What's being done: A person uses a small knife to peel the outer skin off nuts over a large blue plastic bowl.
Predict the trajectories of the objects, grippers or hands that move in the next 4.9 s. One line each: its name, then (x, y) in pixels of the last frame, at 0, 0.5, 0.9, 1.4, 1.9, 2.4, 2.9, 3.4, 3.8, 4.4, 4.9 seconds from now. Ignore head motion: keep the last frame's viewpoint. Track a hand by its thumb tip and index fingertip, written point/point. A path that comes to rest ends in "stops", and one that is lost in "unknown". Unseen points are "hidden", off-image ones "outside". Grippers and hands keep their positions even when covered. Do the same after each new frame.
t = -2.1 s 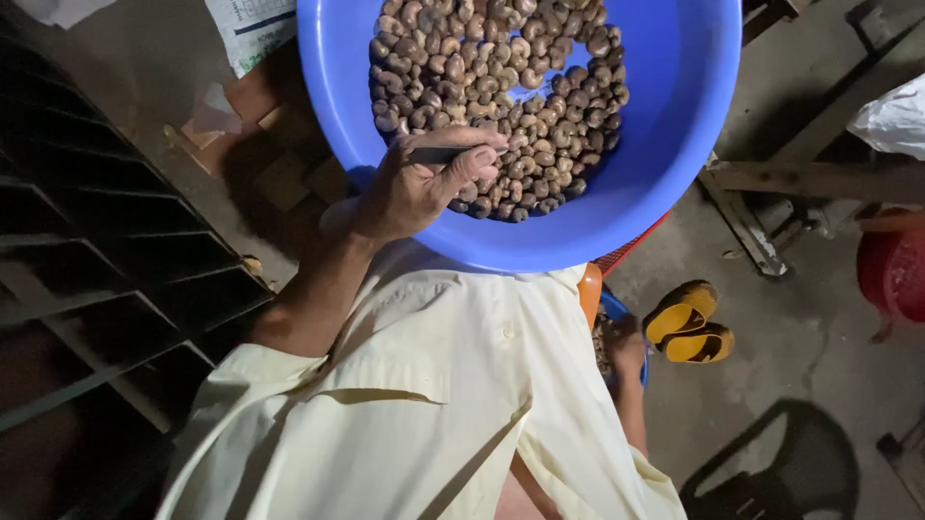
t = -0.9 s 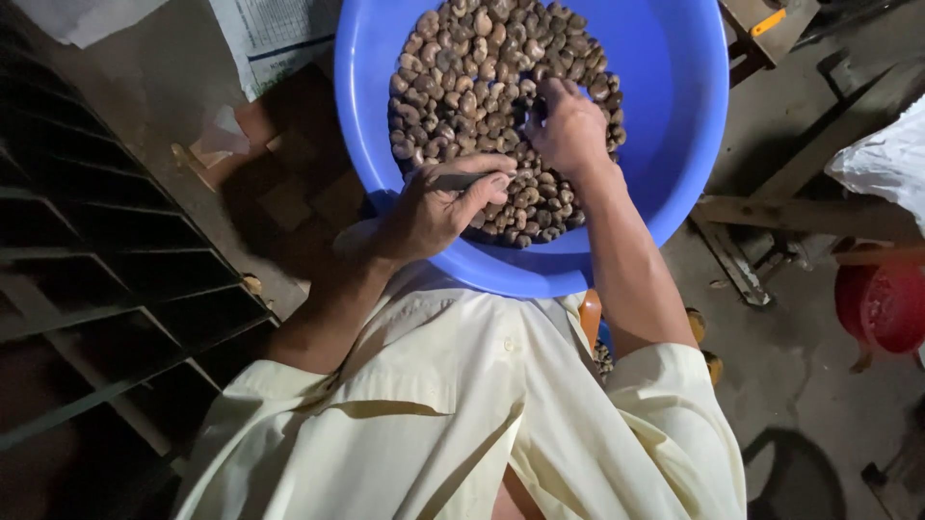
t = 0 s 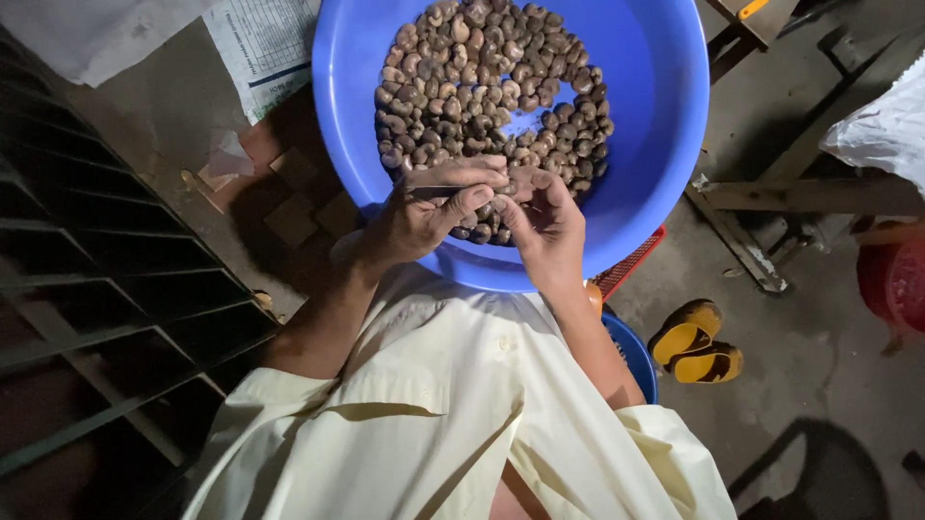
brown cashew nut: (506, 186) (506, 188) (508, 192) (510, 192) (506, 180) (511, 187) (512, 190) (513, 187) (514, 193) (510, 193) (538, 191)
left hand: (488, 187)/(504, 171) (490, 187)/(503, 173) (495, 195)/(508, 184) (497, 199)/(509, 190) (492, 194)/(505, 185) (491, 193)/(504, 183) (493, 197)/(508, 185) (497, 201)/(510, 189) (495, 201)/(510, 192) (490, 193)/(505, 184) (487, 190)/(502, 179)
right hand: (501, 198)/(515, 185) (502, 200)/(516, 184) (498, 198)/(518, 193) (498, 197)/(519, 195) (506, 196)/(520, 175) (500, 199)/(507, 174) (498, 200)/(504, 173) (499, 206)/(515, 174) (498, 205)/(518, 184) (498, 207)/(519, 188) (523, 193)/(542, 178)

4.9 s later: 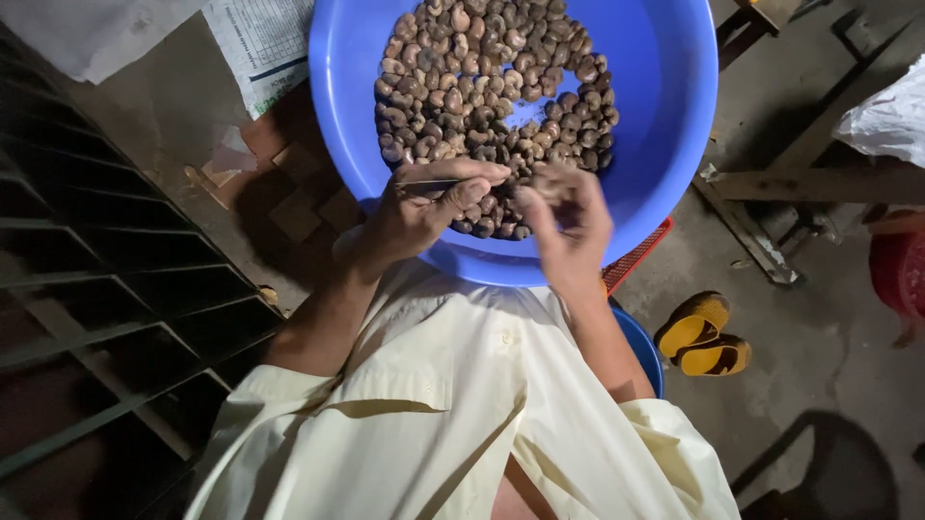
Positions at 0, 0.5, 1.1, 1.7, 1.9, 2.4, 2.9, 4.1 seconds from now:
small knife: (437, 183) (447, 187) (453, 187) (443, 189) (445, 189) (420, 164) (460, 189) (446, 196)
brown cashew nut: hidden hidden hidden hidden hidden (541, 145) (531, 185) (518, 187)
left hand: (488, 184)/(504, 172) (497, 180)/(510, 172) (494, 188)/(510, 176) (480, 186)/(496, 178) (483, 188)/(497, 178) (468, 160)/(484, 145) (503, 179)/(516, 163) (500, 188)/(516, 173)
right hand: (525, 187)/(545, 171) (619, 304)/(626, 305) (746, 195)/(752, 185) (535, 99)/(526, 85) (541, 111)/(525, 89) (553, 155)/(546, 128) (527, 198)/(540, 180) (514, 202)/(536, 186)

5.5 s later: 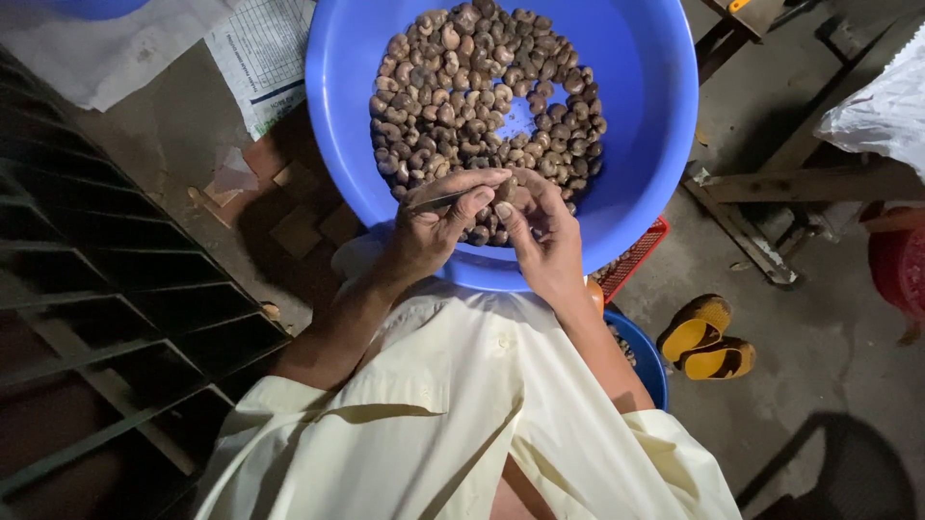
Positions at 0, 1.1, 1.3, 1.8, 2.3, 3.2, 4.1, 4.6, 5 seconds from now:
small knife: (439, 201) (449, 209) (456, 213) (459, 211) (452, 211) (437, 203) stops
brown cashew nut: (504, 191) (522, 187) (524, 188) (528, 189) (524, 196) (539, 205) hidden hidden hidden
left hand: (487, 192)/(504, 174) (499, 198)/(513, 180) (505, 203)/(515, 186) (507, 199)/(518, 179) (503, 200)/(516, 181) (485, 196)/(503, 180) (469, 184)/(476, 174) (466, 186)/(474, 174) (461, 186)/(468, 172)
right hand: (508, 208)/(516, 175) (507, 205)/(525, 174) (513, 204)/(532, 180) (513, 205)/(532, 186) (505, 206)/(522, 193) (523, 213)/(554, 196) (618, 332)/(638, 330) (612, 128)/(607, 107) (559, 136)/(561, 125)

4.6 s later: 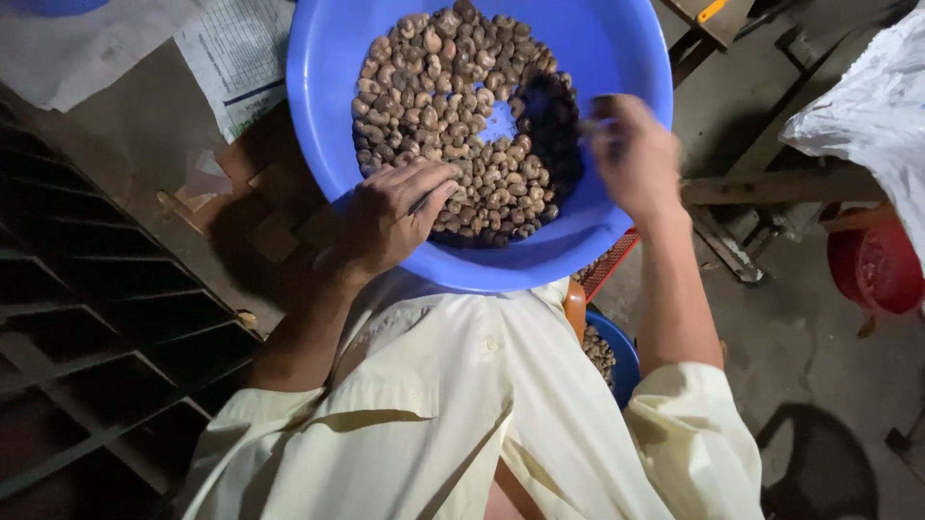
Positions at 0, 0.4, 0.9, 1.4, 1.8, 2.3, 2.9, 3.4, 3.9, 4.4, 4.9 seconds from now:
small knife: (422, 199) (420, 200) (398, 184) (377, 174) (371, 178) (370, 178) (364, 176) (367, 178) (358, 175) (363, 170) (387, 186)
brown cashew nut: hidden hidden (501, 111) (434, 137) (437, 146) (436, 148) (434, 151) (440, 147) (433, 151) (433, 147) (444, 146)
left hand: (456, 185)/(463, 173) (450, 185)/(457, 171) (434, 169)/(447, 155) (419, 156)/(429, 136) (423, 160)/(435, 140) (420, 162)/(432, 145) (414, 159)/(429, 146) (418, 166)/(428, 149) (412, 156)/(424, 144) (406, 150)/(420, 135) (435, 172)/(444, 153)
right hand: (594, 130)/(590, 110) (541, 139)/(543, 128) (494, 122)/(493, 115) (440, 148)/(429, 114) (446, 162)/(446, 136) (438, 169)/(437, 123) (430, 167)/(433, 135) (441, 172)/(442, 131) (428, 169)/(439, 128) (428, 161)/(437, 131) (430, 161)/(444, 121)

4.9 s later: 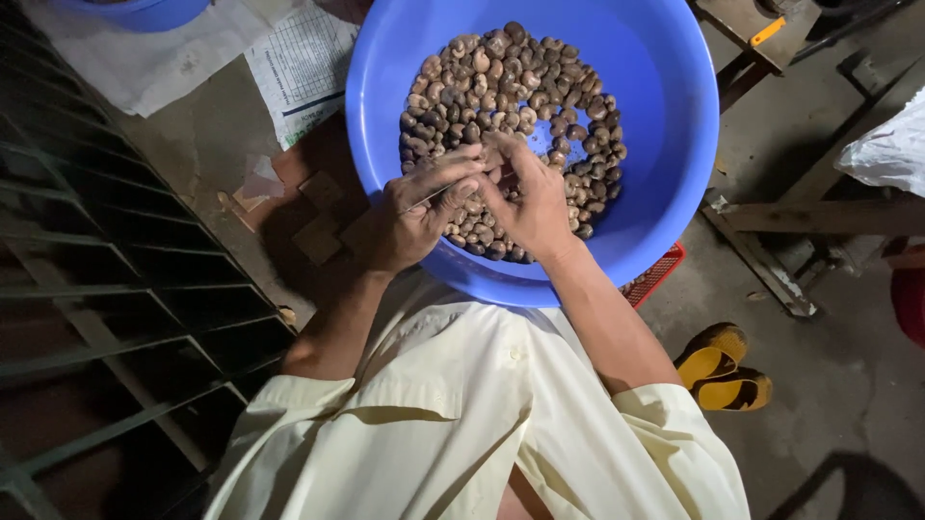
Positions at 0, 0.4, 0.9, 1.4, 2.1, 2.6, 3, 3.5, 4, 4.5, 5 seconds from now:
small knife: (431, 195) (420, 193) (403, 186) (407, 188) (409, 188) (411, 187) (418, 190) (429, 194) (426, 190) (421, 193) (416, 188)
brown cashew nut: (487, 159) (485, 164) (478, 155) (483, 155) (483, 157) (504, 175) hidden hidden hidden hidden hidden
left hand: (477, 183)/(486, 165) (466, 178)/(476, 158) (455, 173)/(467, 155) (462, 177)/(474, 158) (463, 177)/(475, 161) (461, 173)/(474, 155) (461, 180)/(474, 163) (475, 185)/(485, 169) (468, 182)/(481, 168) (461, 180)/(472, 166) (459, 171)/(470, 159)
right hand: (472, 173)/(488, 136) (469, 177)/(485, 136) (486, 175)/(474, 138) (497, 170)/(478, 136) (487, 174)/(473, 140) (508, 170)/(496, 135) (727, 259)/(728, 252) (650, 359)/(639, 355) (648, 127)/(658, 98) (553, 136)/(564, 118) (493, 134)/(496, 121)

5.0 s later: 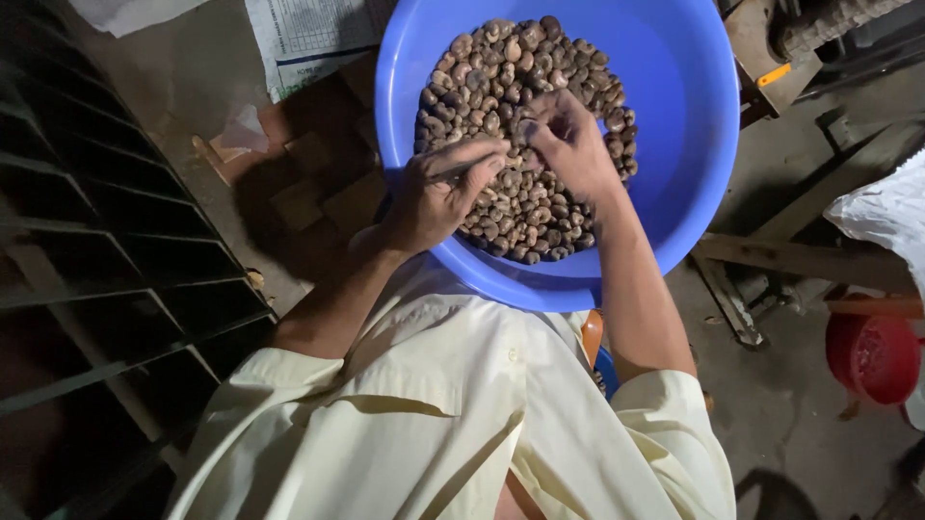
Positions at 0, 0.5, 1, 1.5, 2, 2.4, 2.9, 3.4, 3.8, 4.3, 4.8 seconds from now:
brown cashew nut: (526, 127) (502, 142) (506, 146) (507, 145) (508, 142) (516, 138) (514, 135) (509, 145) stops
left hand: (502, 162)/(513, 150) (493, 143)/(508, 130) (497, 154)/(509, 142) (499, 154)/(511, 146) (503, 152)/(514, 144) (500, 154)/(512, 143) (499, 153)/(514, 132) (500, 156)/(513, 144) (502, 155)/(512, 144) (491, 143)/(506, 131) (500, 146)/(511, 132)
right hand: (529, 127)/(533, 114) (504, 158)/(504, 117) (505, 160)/(514, 120) (500, 159)/(509, 121) (496, 161)/(511, 120) (506, 156)/(518, 129) (506, 156)/(521, 118) (497, 162)/(510, 126) (496, 162)/(514, 132) (502, 159)/(511, 128) (519, 155)/(498, 132)

